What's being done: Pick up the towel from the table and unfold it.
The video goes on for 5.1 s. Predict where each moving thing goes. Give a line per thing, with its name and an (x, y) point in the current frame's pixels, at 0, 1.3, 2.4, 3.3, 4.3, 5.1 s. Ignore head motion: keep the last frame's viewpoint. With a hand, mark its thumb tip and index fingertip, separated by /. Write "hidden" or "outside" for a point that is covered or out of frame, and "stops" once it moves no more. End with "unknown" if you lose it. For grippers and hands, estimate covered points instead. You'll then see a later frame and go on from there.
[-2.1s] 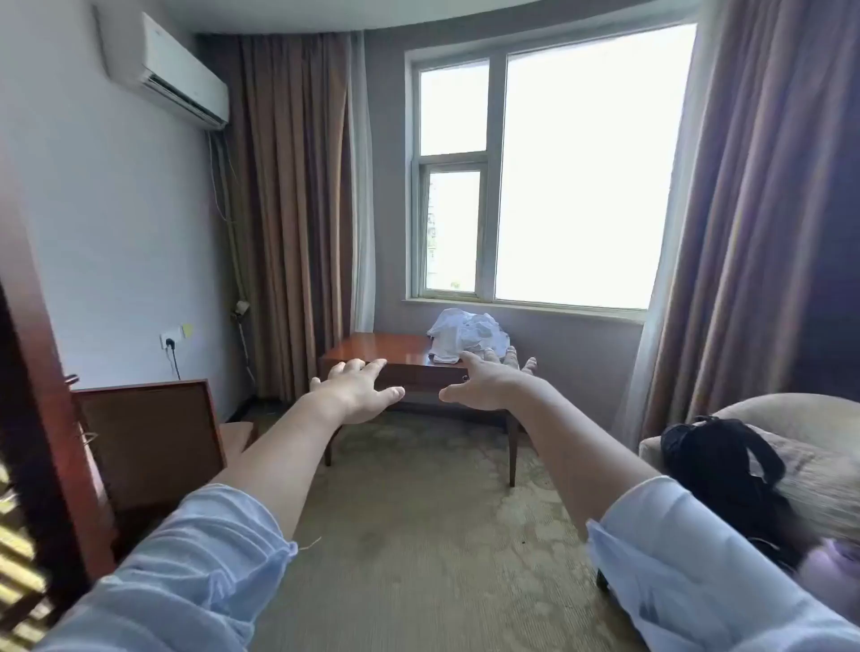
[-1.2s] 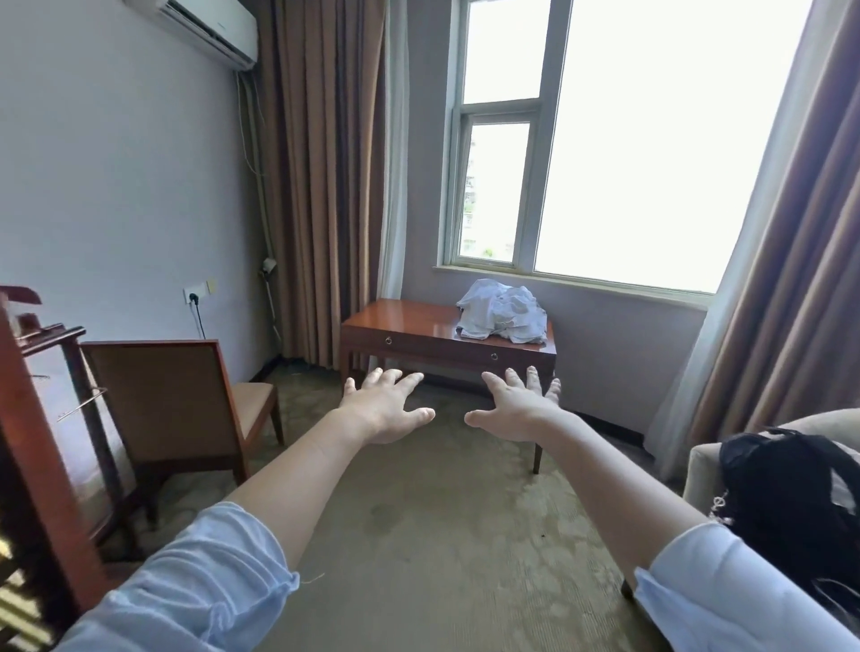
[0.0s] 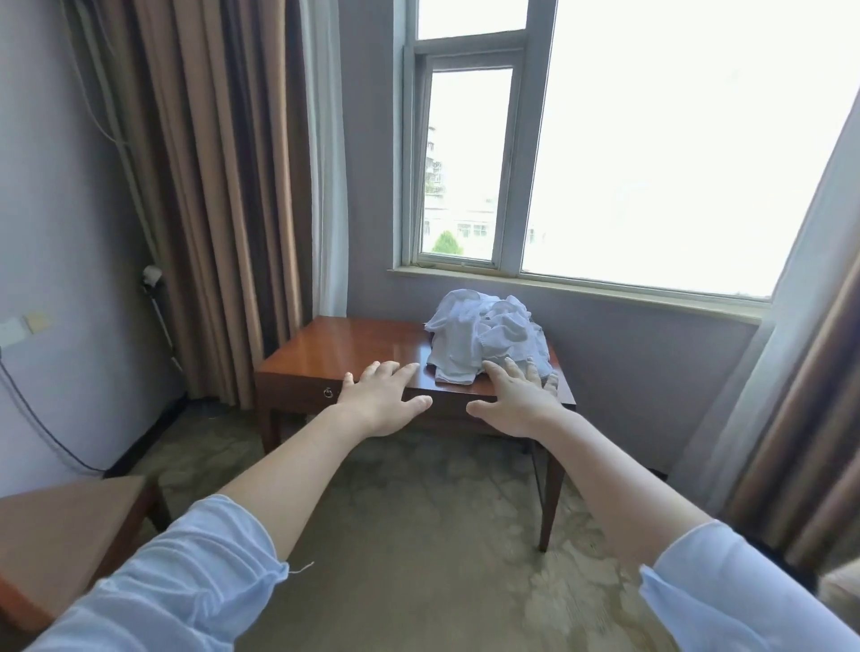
bunch of crumpled white towels: (480, 329) (480, 329) (469, 325) (436, 302) (339, 335) (340, 375)
left hand: (428, 394)/(415, 359) (459, 293)/(456, 285) (469, 309)/(460, 300) (437, 263)/(425, 260) (339, 282)/(336, 278) (333, 322)/(329, 308)
right hand: (470, 402)/(484, 357) (479, 296)/(489, 283) (471, 310)/(481, 309) (440, 263)/(455, 247) (344, 281)/(353, 276) (337, 323)/(347, 316)

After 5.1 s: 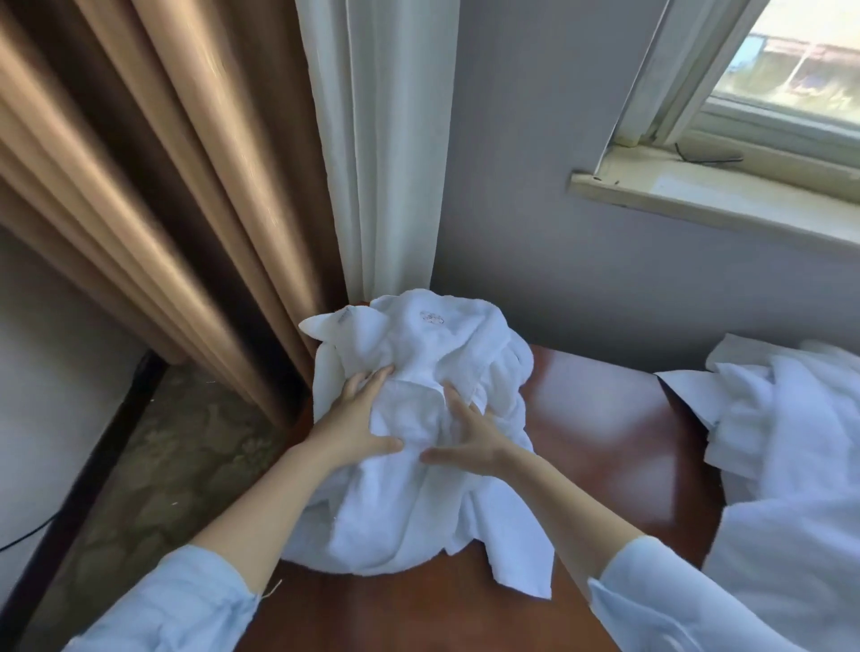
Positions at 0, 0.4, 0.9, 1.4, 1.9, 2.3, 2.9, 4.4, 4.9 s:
bunch of crumpled white towels: (414, 423) (405, 414) (367, 361) stops
bunch of white towels with red flower: outside outside outside outside outside outside outside outside (674, 539)
left hand: (406, 443)/(391, 362) (405, 437)/(387, 362) (615, 523)/(599, 433) outside outside outside outside outside (680, 466)/(706, 335)
right hand: (420, 456)/(447, 380) (457, 472)/(462, 397) (682, 539)/(698, 459) outside outside outside outside outside (809, 489)/(841, 509)

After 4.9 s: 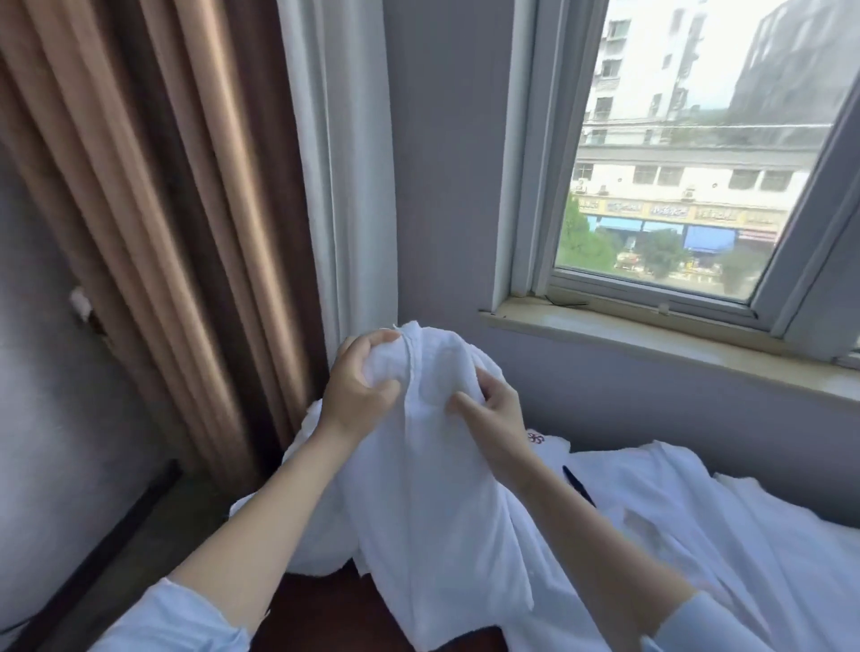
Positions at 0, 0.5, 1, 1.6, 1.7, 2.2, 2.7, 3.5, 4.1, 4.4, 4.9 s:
bunch of white towels with red flower: (433, 464) (370, 482) (385, 493) (377, 475) stops
bunch of white towels with purple flower: (699, 531) (699, 531) (699, 531) (699, 531) (699, 531) (699, 531) (699, 531) (699, 531) (748, 591) (778, 590) (675, 562)
white towel with red flower: (544, 524) (522, 492) stops
left hand: (387, 386)/(400, 339) (345, 436)/(343, 389) (351, 452)/(346, 403) (329, 432)/(338, 415) (343, 426)/(351, 410) (529, 519)/(533, 481) (705, 587)/(690, 537) (757, 581)/(691, 501) (714, 546)/(695, 500) (748, 521)/(730, 479) (658, 466)/(642, 417)
right hand: (455, 407)/(448, 403) (373, 445)/(379, 388) (377, 444)/(371, 392) (378, 447)/(380, 401) (391, 456)/(393, 414) (579, 541)/(574, 506) (793, 631)/(780, 577) (828, 612)/(859, 580) (812, 580)/(798, 545) (813, 548)/(840, 541) (689, 487)/(674, 459)

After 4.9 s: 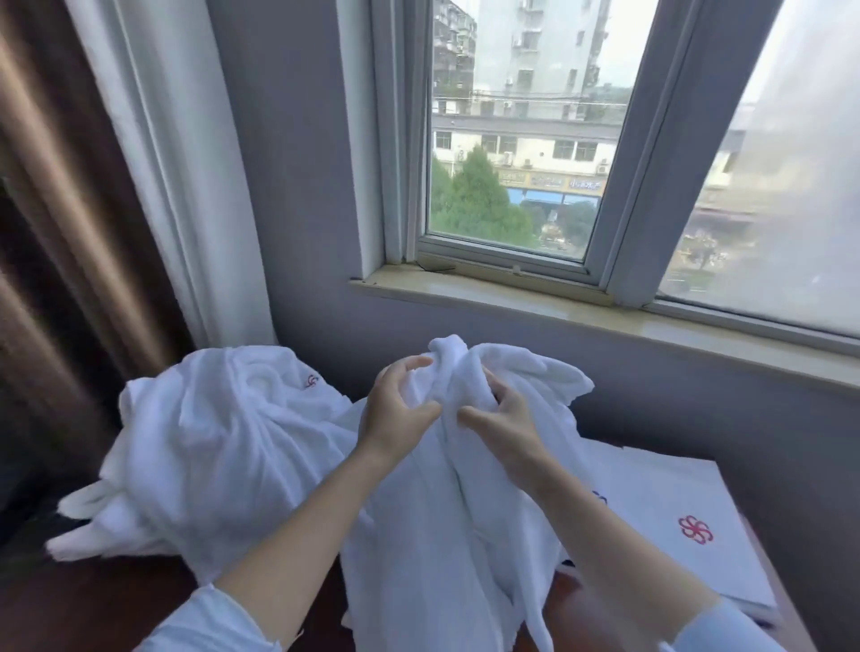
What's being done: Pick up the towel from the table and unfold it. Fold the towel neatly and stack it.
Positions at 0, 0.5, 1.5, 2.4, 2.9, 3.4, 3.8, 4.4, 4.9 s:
bunch of white towels with purple flower: (450, 484) (268, 437) (249, 468) (220, 439) stops
white towel with red flower: (375, 447) (375, 447) (375, 447) (371, 502) (370, 519) (371, 562) (369, 607) (382, 646) outside
left hand: (438, 403)/(433, 361) (181, 324)/(181, 270) (197, 414)/(198, 380) (339, 552)/(347, 490) (340, 586)/(355, 530) outside outside outside/(375, 647) outside
right hand: (462, 418)/(450, 395) (211, 339)/(189, 299) (243, 404)/(246, 351) (363, 555)/(372, 502) (367, 578)/(371, 581) (388, 592)/(377, 567) outside outside/(447, 641) outside

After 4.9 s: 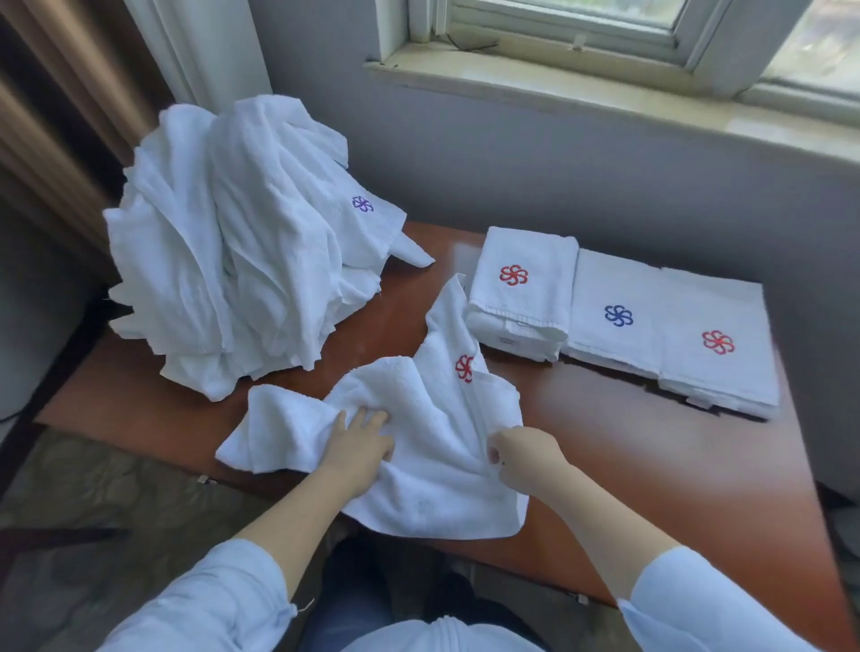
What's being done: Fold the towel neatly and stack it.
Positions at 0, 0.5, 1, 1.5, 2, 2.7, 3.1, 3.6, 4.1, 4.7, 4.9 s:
white towel with red flower: (417, 437) (420, 439) (364, 594) (422, 460) (419, 414) (482, 450) (527, 469) (624, 526) (586, 508) stops
left hand: (376, 460)/(385, 453) (378, 423)/(382, 424) (349, 475)/(343, 470) (345, 369)/(368, 354) (488, 442)/(500, 423) (592, 400)/(591, 389) (661, 341)/(648, 354) (760, 420)/(742, 426) (702, 469)/(726, 450) (497, 459)/(516, 444) (413, 470)/(429, 445)
right hand: (515, 462)/(495, 457) (502, 439)/(502, 437) (556, 555)/(553, 587) (592, 417)/(598, 409) (532, 429)/(561, 390) (608, 406)/(600, 392) (631, 451)/(624, 457) (808, 550)/(803, 574) (789, 535)/(775, 504) (563, 465)/(545, 439) (483, 463)/(466, 436)

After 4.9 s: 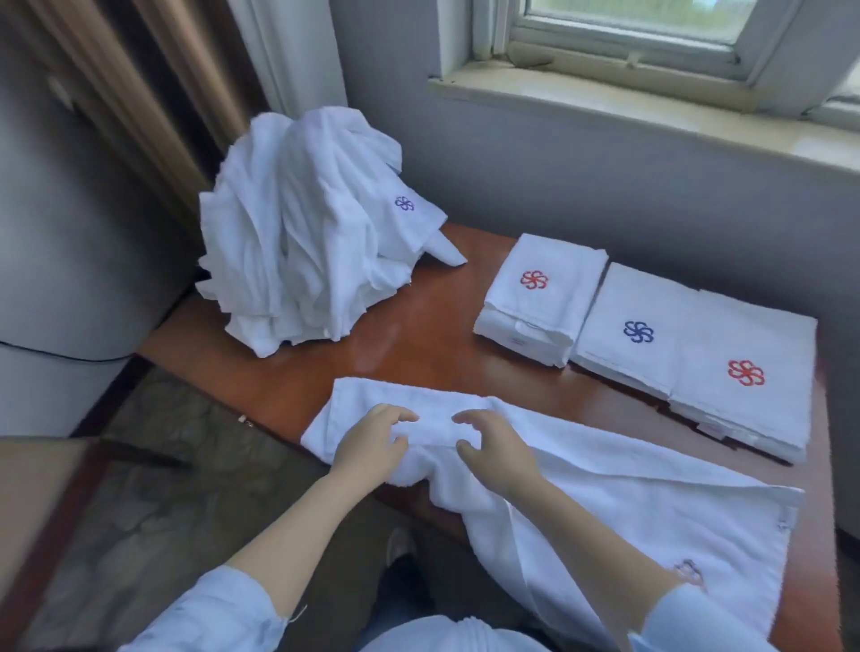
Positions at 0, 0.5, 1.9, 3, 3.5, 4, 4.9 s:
white towel with red flower: (558, 491) (547, 479) (540, 450) (478, 437) (485, 441) (481, 440) (529, 466)
left hand: (399, 436)/(418, 417) (322, 449)/(350, 416) (350, 390)/(368, 359) (524, 526)/(549, 496) (557, 533)/(577, 467) (589, 495)/(598, 429) (568, 599)/(556, 583)
right hand: (461, 440)/(452, 415) (384, 447)/(372, 423) (425, 414)/(419, 390) (607, 581)/(628, 555) (625, 564)/(652, 514) (656, 509)/(674, 463) outside

